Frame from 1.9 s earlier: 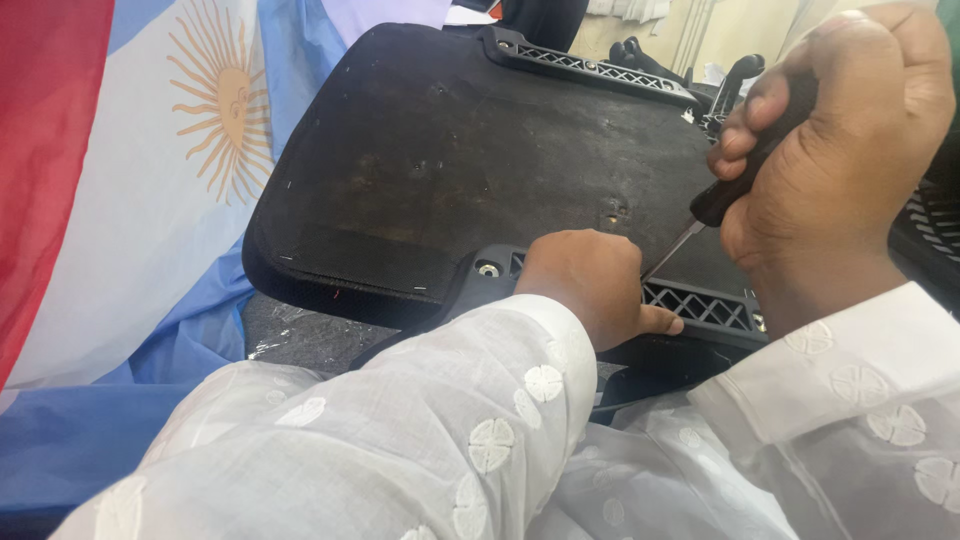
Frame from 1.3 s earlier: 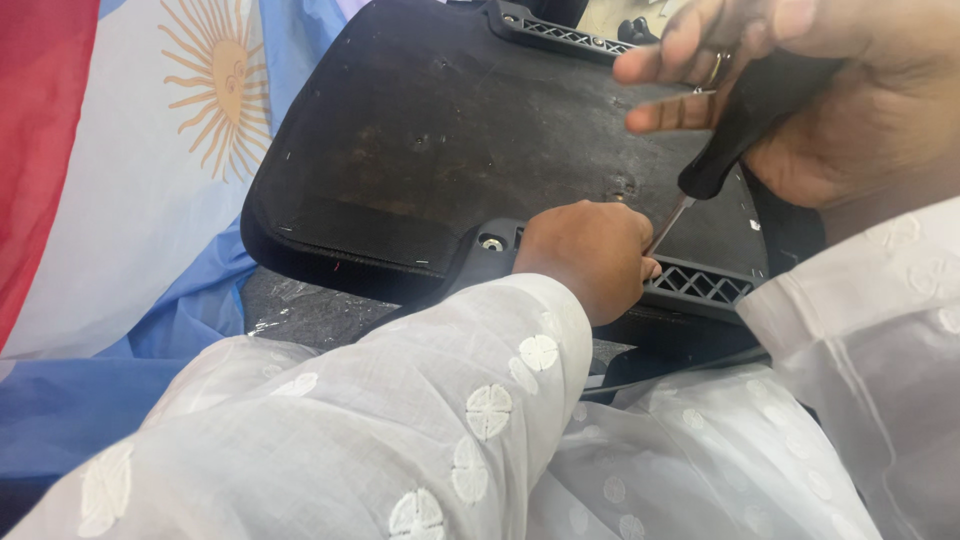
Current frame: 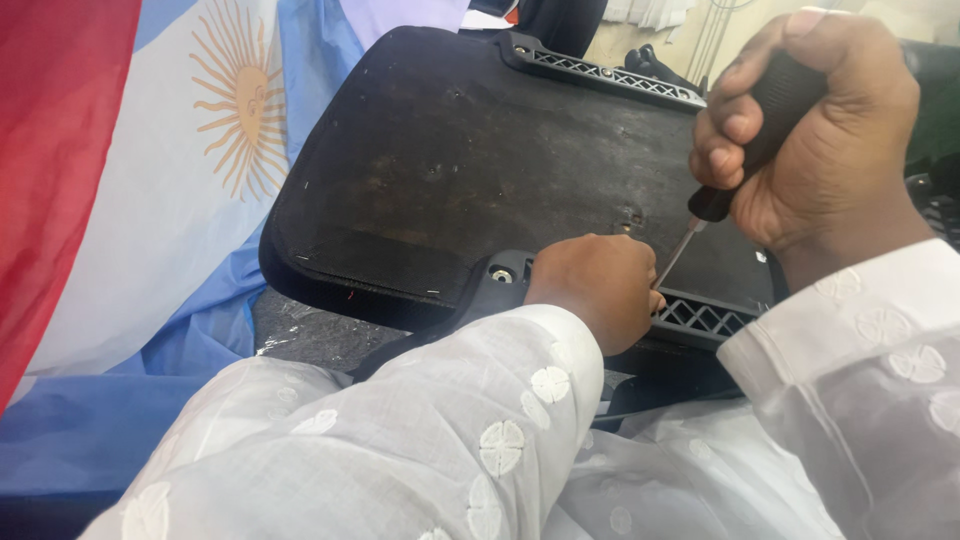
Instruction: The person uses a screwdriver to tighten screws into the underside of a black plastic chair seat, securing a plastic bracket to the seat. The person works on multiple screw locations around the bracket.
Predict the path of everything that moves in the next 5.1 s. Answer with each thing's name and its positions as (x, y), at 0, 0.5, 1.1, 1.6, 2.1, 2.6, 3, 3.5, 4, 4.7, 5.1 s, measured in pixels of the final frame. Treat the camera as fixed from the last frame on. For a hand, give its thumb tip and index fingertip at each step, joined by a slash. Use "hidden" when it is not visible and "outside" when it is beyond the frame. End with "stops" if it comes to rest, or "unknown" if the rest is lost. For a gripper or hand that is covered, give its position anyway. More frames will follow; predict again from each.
black-handled screwdriver: (723, 186) (734, 209) (723, 210) (744, 190) (746, 203) (732, 195) (740, 218) (718, 198) (725, 206) (729, 217) (737, 202)
right hand: (803, 40)/(752, 104) (859, 69)/(793, 141) (842, 52)/(793, 94) (878, 46)/(806, 121) (879, 66)/(812, 93) (809, 34)/(794, 83) (888, 19)/(861, 53) (800, 34)/(774, 104) (824, 42)/(783, 86) (868, 59)/(819, 95) (813, 18)/(774, 100)

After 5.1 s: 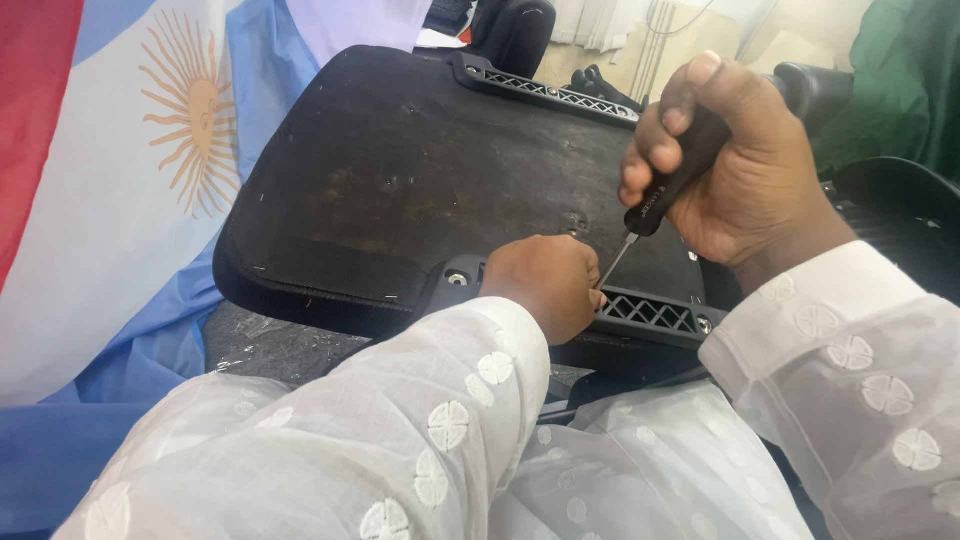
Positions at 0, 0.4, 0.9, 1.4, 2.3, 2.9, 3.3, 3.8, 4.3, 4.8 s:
black-handled screwdriver: (658, 201) (641, 212) (632, 202) (653, 223) (543, 250) (542, 297) (539, 297) (537, 217) (492, 233) (515, 220)
silver screw: hidden hidden hidden hidden hidden hidden hidden (428, 266) (450, 262) (488, 252)
spare silver screws: hidden hidden hidden hidden hidden hidden hidden (447, 265) (456, 284) hidden
left hand: (597, 299)/(582, 302) (595, 302)/(583, 301) (597, 298)/(580, 302) (595, 299)/(585, 300) (453, 270)/(437, 244) (475, 319)/(442, 297) (470, 313)/(444, 284) (370, 174)/(460, 237) (375, 170)/(517, 217) (479, 274)/(442, 229)
right hand: (706, 46)/(682, 114) (691, 60)/(690, 115) (645, 92)/(637, 130) (720, 93)/(710, 127) (523, 313)/(529, 223) (522, 338)/(522, 256) (529, 337)/(523, 257) (509, 260)/(504, 228) (465, 278)/(468, 258) (504, 255)/(498, 246)

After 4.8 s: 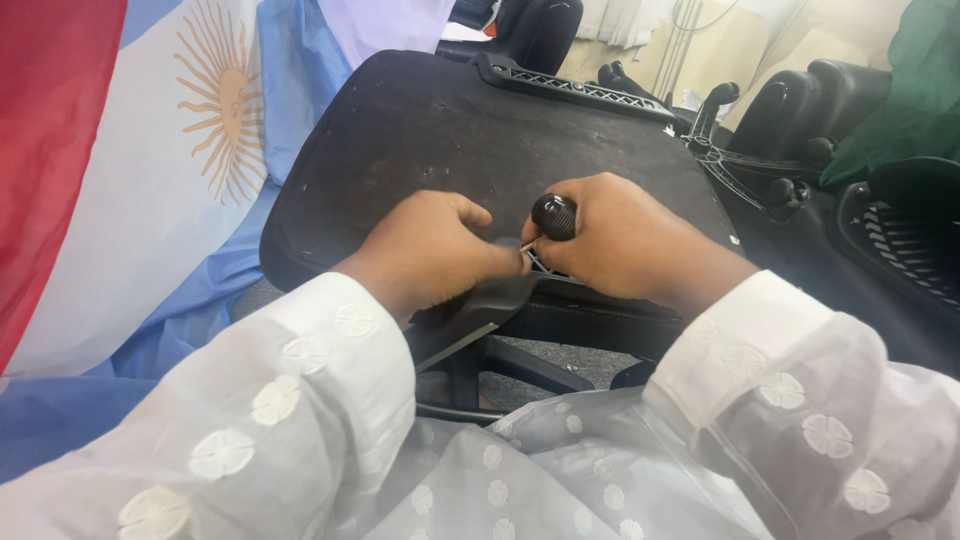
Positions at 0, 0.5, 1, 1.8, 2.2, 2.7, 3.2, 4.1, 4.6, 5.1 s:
black-handled screwdriver: (555, 216) (522, 220) (518, 219) (512, 232) (522, 231) (529, 232) (514, 235) stops
silver screw: (526, 247) (497, 256) (494, 251) (496, 257) (496, 253) (502, 257) (489, 257) stops
left hand: (519, 269)/(480, 224) (516, 292)/(503, 250) (492, 270)/(501, 250) (488, 268)/(498, 262) (490, 266)/(494, 256) (501, 264)/(495, 254) (490, 254)/(495, 258) (484, 247)/(485, 253) stops
right hand: (543, 250)/(537, 242) (507, 262)/(516, 243) (502, 258)/(512, 243) (504, 259)/(516, 249) (499, 262)/(509, 249) (508, 261)/(516, 251) (500, 265)/(517, 258) (496, 263)/(507, 264) (498, 261)/(517, 258) (486, 256)/(518, 262)

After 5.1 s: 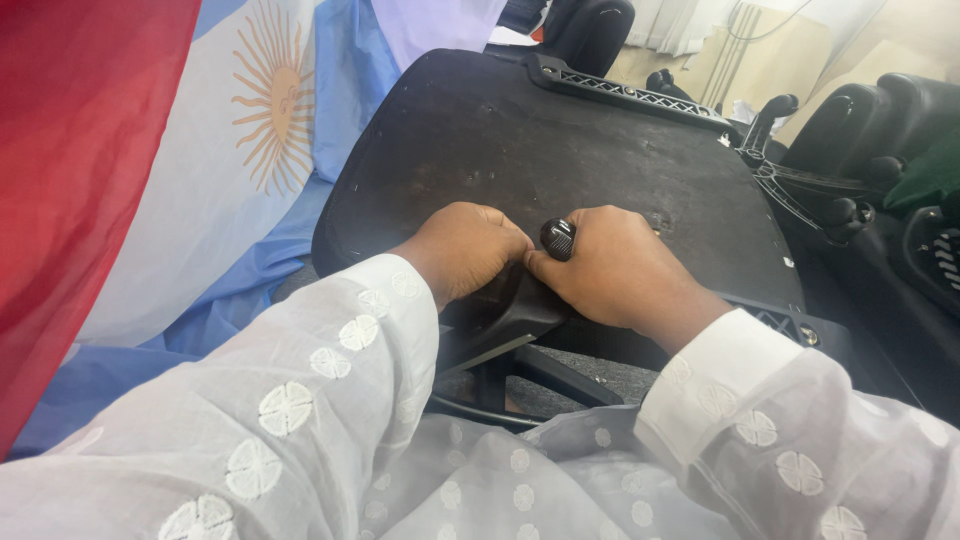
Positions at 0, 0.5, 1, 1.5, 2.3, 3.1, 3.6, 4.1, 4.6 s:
black-handled screwdriver: (558, 239) (560, 240) (557, 247) (644, 262) (628, 138) (618, 133) (600, 133) (612, 141) (620, 144)
silver screw: (532, 263) (533, 265) (535, 266) (542, 268) (548, 264) (553, 260) stops
left hand: (528, 249)/(531, 257) (526, 247)/(529, 256) (526, 249)/(528, 256) (526, 248)/(525, 256) (548, 263)/(550, 262) (556, 265)/(548, 269) (563, 269)/(550, 271) stops
right hand: (530, 261)/(561, 269) (535, 264)/(560, 267) (545, 271)/(553, 264) (592, 181)/(591, 177) (668, 36)/(664, 15) (632, 15)/outside (596, 10)/(592, 14) (614, 27)/(647, 32) (624, 50)/outside

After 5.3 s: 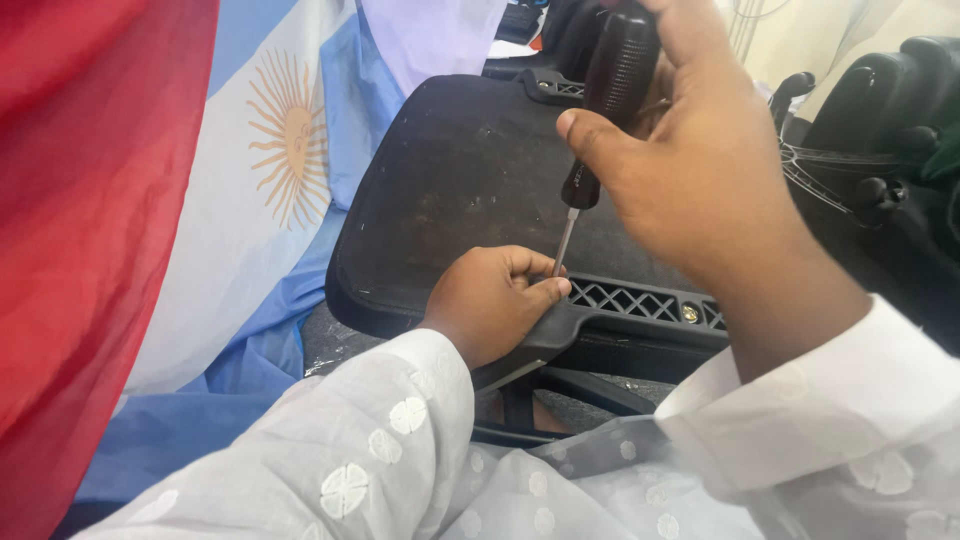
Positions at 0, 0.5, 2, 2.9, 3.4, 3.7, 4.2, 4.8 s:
black-handled screwdriver: (586, 168) (586, 169) (614, 193) (595, 176) (601, 172) (587, 172) (576, 168) (592, 184)
left hand: (565, 288)/(560, 285) (565, 284)/(559, 295) (570, 294)/(548, 298) (569, 292)/(548, 298) (571, 287)/(549, 290) (565, 291)/(544, 295) (568, 289)/(550, 297) (568, 294)/(542, 295)
right hand: (576, 130)/(606, 18) (582, 131)/(623, 2) (648, 59)/(652, 64) outside/(628, 54) outside/(619, 39) outside/(588, 68) (594, 24)/(571, 56) (635, 32)/(601, 66)

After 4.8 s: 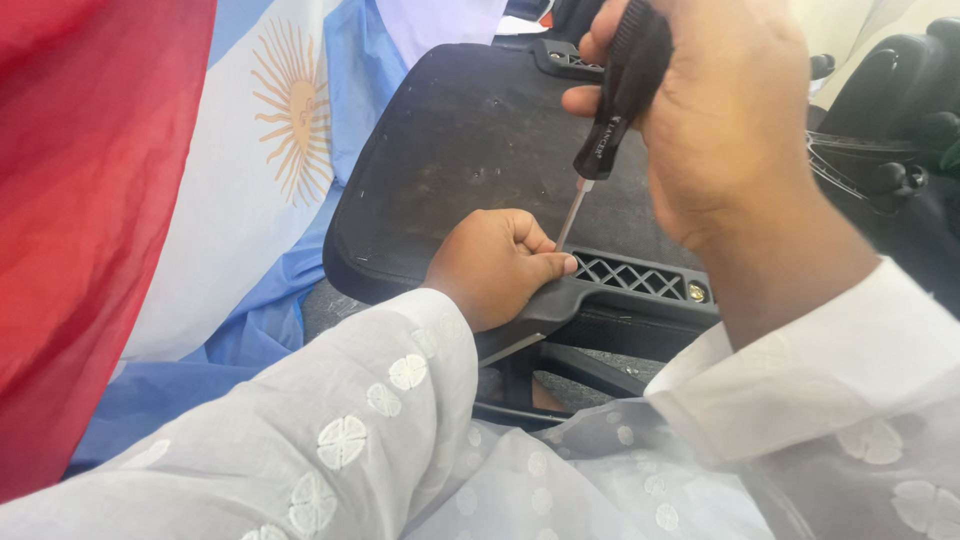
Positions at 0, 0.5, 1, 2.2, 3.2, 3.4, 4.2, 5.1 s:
right hand: outside/(620, 8) (578, 37)/(591, 23) (606, 33)/(600, 22) outside (626, 32)/(613, 23) (602, 13)/(605, 12) (610, 6)/(603, 15) (577, 34)/(570, 25)

